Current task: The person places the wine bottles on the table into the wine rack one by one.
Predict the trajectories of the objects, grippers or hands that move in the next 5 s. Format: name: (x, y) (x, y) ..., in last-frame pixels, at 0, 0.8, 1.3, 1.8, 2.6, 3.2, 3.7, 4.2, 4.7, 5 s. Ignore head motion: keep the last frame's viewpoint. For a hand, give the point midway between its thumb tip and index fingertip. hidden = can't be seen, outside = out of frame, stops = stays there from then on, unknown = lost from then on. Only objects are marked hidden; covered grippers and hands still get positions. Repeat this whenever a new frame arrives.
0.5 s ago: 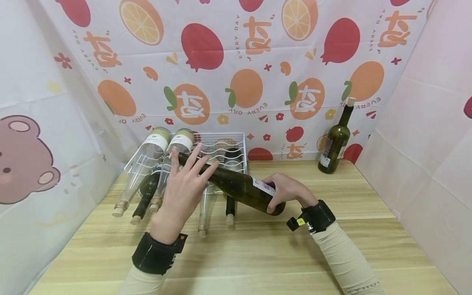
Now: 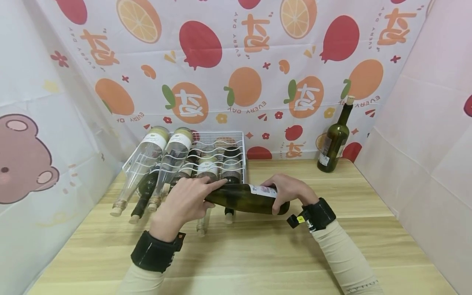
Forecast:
tall tapered dark green wine bottle with white label: (235, 197) (237, 192) (232, 176) (223, 162) (208, 159) (203, 158) stops
left hand: (206, 194) (207, 191) (201, 179) (194, 170) (180, 168) (173, 170) (176, 172) (179, 175) (182, 176) (182, 173)
right hand: (253, 204) (257, 193) (263, 179) (263, 180) (263, 182) stops

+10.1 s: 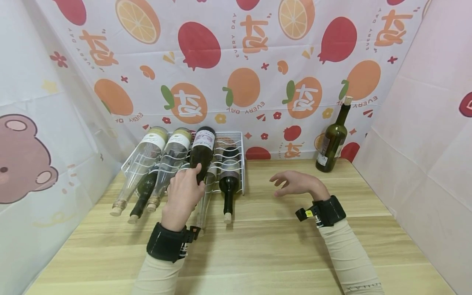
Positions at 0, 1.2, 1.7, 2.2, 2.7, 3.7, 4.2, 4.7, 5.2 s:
left hand: (188, 172) (187, 172) (187, 172) (186, 171) (202, 170) (231, 192) stops
right hand: (260, 190) (260, 189) (261, 189) (264, 186) (274, 180) (311, 173) (316, 164) (318, 154) (311, 158)

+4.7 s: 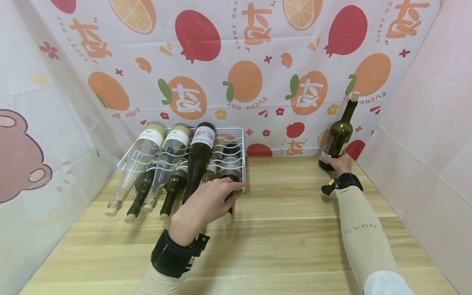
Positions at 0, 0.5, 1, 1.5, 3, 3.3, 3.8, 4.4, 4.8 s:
olive green shouldered wine bottle with gray label: (339, 137) (331, 136) (315, 140) (304, 151) (264, 185) (262, 193) (256, 205) stops
left hand: (228, 193) (228, 193) (227, 193) (226, 194) (239, 180) (236, 183) (236, 199) (237, 203) (238, 202)
right hand: (321, 152) (314, 156) (299, 164) (292, 177) (270, 205) (269, 209) (272, 212) (274, 211) (273, 202)

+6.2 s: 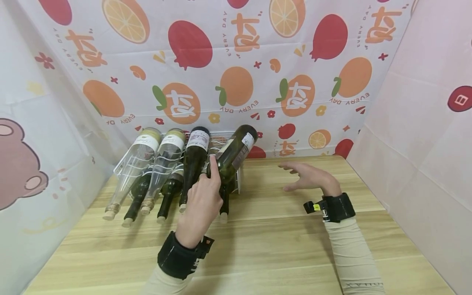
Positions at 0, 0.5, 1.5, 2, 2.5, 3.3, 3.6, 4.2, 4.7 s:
left hand: (201, 174) (196, 172) (203, 174) (207, 171) (208, 167) stops
right hand: (269, 178) (269, 179) (268, 179) (267, 180) (266, 180) (265, 181) (264, 183) (263, 188) (263, 188)

